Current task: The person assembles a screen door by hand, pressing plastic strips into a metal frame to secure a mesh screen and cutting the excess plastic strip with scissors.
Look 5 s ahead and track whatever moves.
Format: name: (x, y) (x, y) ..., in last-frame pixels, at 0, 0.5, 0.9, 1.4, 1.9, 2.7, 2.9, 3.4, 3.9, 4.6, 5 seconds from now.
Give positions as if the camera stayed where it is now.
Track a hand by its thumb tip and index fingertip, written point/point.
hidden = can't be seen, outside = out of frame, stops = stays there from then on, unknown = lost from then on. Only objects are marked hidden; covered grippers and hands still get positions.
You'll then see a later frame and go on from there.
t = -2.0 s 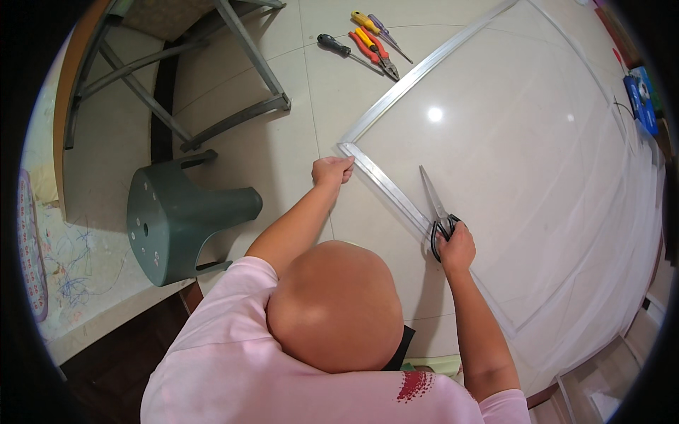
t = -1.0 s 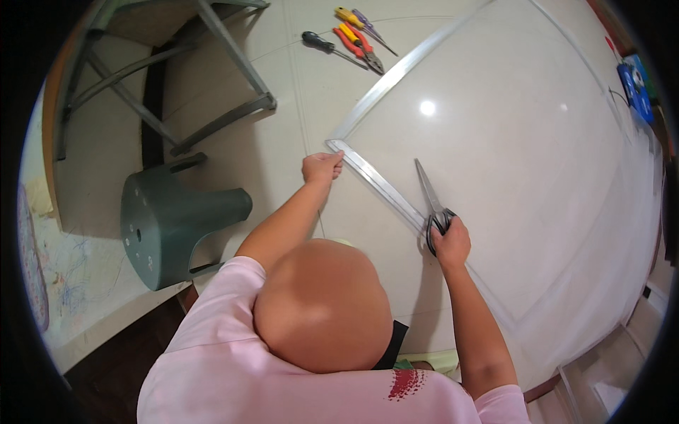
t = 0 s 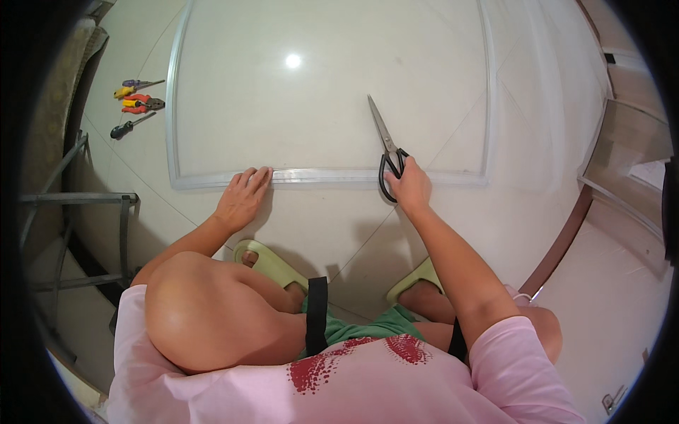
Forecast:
black-handled scissors: (388, 147) (372, 146) (386, 147) (277, 159) (277, 160) (373, 151) (414, 148) (423, 145) (465, 149) (465, 152) (494, 181)
translucent white mesh sheet: (403, 79) (405, 83) (378, 57) (319, 50) (313, 55) (406, 85) (416, 91) (437, 98) (442, 92) (469, 88) (462, 91)
left hand: (255, 196)/(272, 171) (286, 201)/(306, 170) (284, 217)/(279, 177) (249, 204)/(228, 172) (206, 194)/(181, 179) (248, 219)/(253, 179) (236, 223)/(246, 180) (384, 215)/(403, 182) (403, 205)/(414, 174) (443, 194)/(461, 180) (449, 185)/(473, 178)
right hand: (385, 175)/(404, 170) (373, 173)/(392, 165) (387, 176)/(404, 166) (286, 184)/(302, 171) (283, 182)/(299, 171) (369, 177)/(389, 172) (404, 175)/(422, 175) (410, 171)/(428, 171) (455, 172)/(468, 172) (463, 179)/(472, 173) (485, 190)/(485, 201)

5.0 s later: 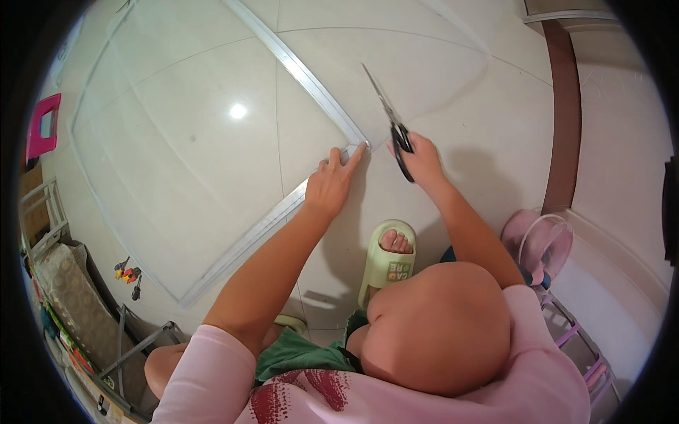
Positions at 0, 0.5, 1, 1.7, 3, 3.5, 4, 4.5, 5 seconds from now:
black-handled scissors: (395, 124) (411, 201) (403, 193) (406, 187) stops
right hand: (387, 147)/(402, 154) (411, 211)/(420, 233) (398, 200)/(413, 224) (402, 192)/(421, 216) (397, 193)/(417, 216) (396, 194)/(415, 216) (395, 194)/(413, 217) (398, 196)/(416, 215) (400, 192)/(418, 214)

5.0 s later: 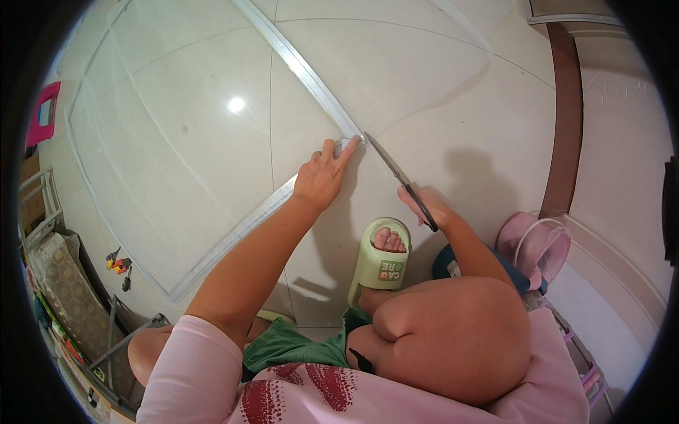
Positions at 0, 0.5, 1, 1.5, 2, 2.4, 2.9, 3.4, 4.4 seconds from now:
translucent white mesh sheet: (267, 85) (280, 84) (284, 81) (288, 91) stops
left hand: (340, 170)/(353, 138) (337, 171)/(344, 148) (340, 176)/(337, 163) (341, 177)/(337, 167) (343, 177)/(340, 166) (348, 172)/(348, 162) (354, 147)/(360, 151) (358, 147)/(356, 146) (362, 144)/(358, 144)
right hand: (397, 189)/(414, 213) (398, 184)/(410, 207) (390, 187)/(399, 211) (399, 183)/(413, 206) (402, 185)/(414, 209) (401, 183)/(414, 208) (397, 186)/(406, 210) (398, 190)/(407, 214) (397, 190)/(411, 215)

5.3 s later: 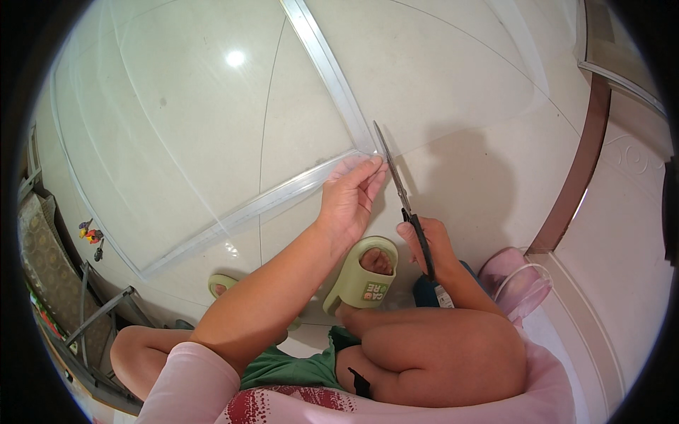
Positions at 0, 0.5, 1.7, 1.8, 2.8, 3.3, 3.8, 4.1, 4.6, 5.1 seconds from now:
black-handled scissors: (405, 201) (410, 206) (407, 193) (406, 193) (436, 174) stops
translucent white mesh sheet: (297, 74) (291, 67) (287, 63) (286, 62) (282, 55) (282, 66) (286, 69) (286, 70) (287, 62) (276, 46)
left hand: (374, 160)/(369, 157) (355, 156)/(355, 156) (375, 173)/(374, 171) (375, 173)/(375, 171) (358, 184)/(362, 184) (346, 191)/(354, 166) (338, 188)/(341, 182) (331, 183)/(332, 177) (357, 206)/(365, 200) (374, 205)/(381, 196)
right hand: (394, 225)/(407, 242) (411, 228)/(415, 254) (406, 216)/(410, 239) (406, 215)/(409, 238) (415, 163)/(402, 154) (400, 165)/(398, 156) (406, 178)/(408, 174) (409, 178)/(411, 178) (392, 182)/(372, 194) (371, 164)/(364, 125)

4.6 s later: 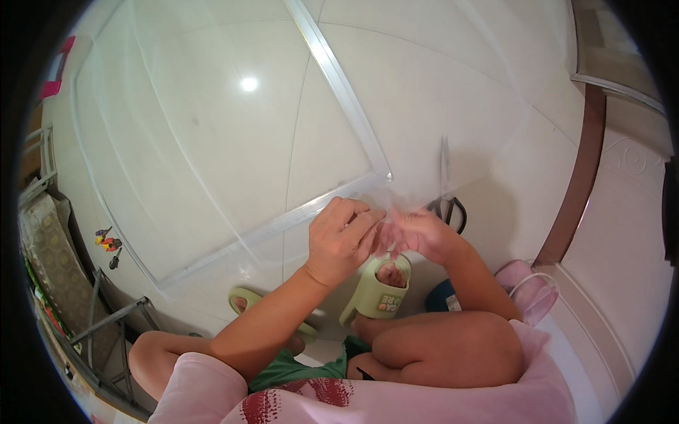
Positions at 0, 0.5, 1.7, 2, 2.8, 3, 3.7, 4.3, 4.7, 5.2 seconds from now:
translucent white mesh sheet: (310, 95) (302, 82) hidden hidden hidden hidden hidden hidden hidden hidden
left hand: (371, 220)/(378, 214) (386, 218)/(392, 210) unknown
right hand: (401, 199)/(384, 211) (383, 183)/(376, 150) unknown

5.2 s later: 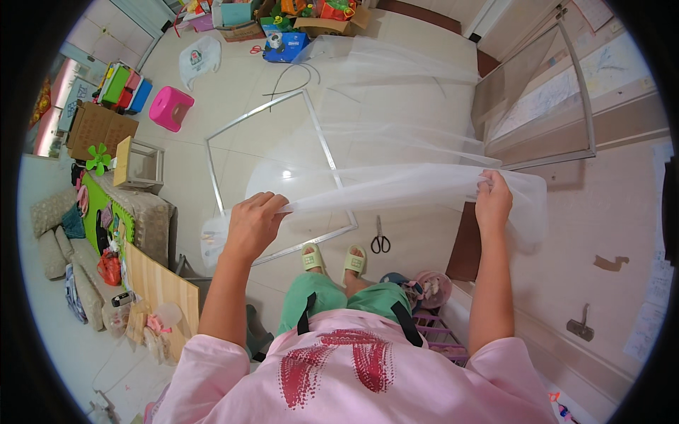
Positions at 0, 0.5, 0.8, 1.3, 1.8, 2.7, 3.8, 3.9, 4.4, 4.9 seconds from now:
translucent white mesh sheet: (382, 148) (376, 167) (354, 154) (226, 155) (262, 171) (238, 176) (172, 197) (171, 200) (148, 156) (260, 156)
left hand: (284, 211)/(282, 205) (361, 274)/(365, 258) (356, 252)/(354, 251) (219, 244)/(225, 239) (217, 237)/(225, 234) (219, 255)/(221, 252) (121, 218)/(111, 222) (127, 221)/(120, 223) (131, 196)/(133, 190) (224, 243)/(223, 243)
right hand: (484, 181)/(484, 174) (425, 209)/(435, 201) (446, 187)/(453, 178) (173, 235)/(168, 218) (290, 269)/(297, 286) (210, 249)/(210, 241) (215, 260)/(197, 286) (201, 243)/(176, 270) (181, 68)/(180, 63) (346, 232)/(348, 231)

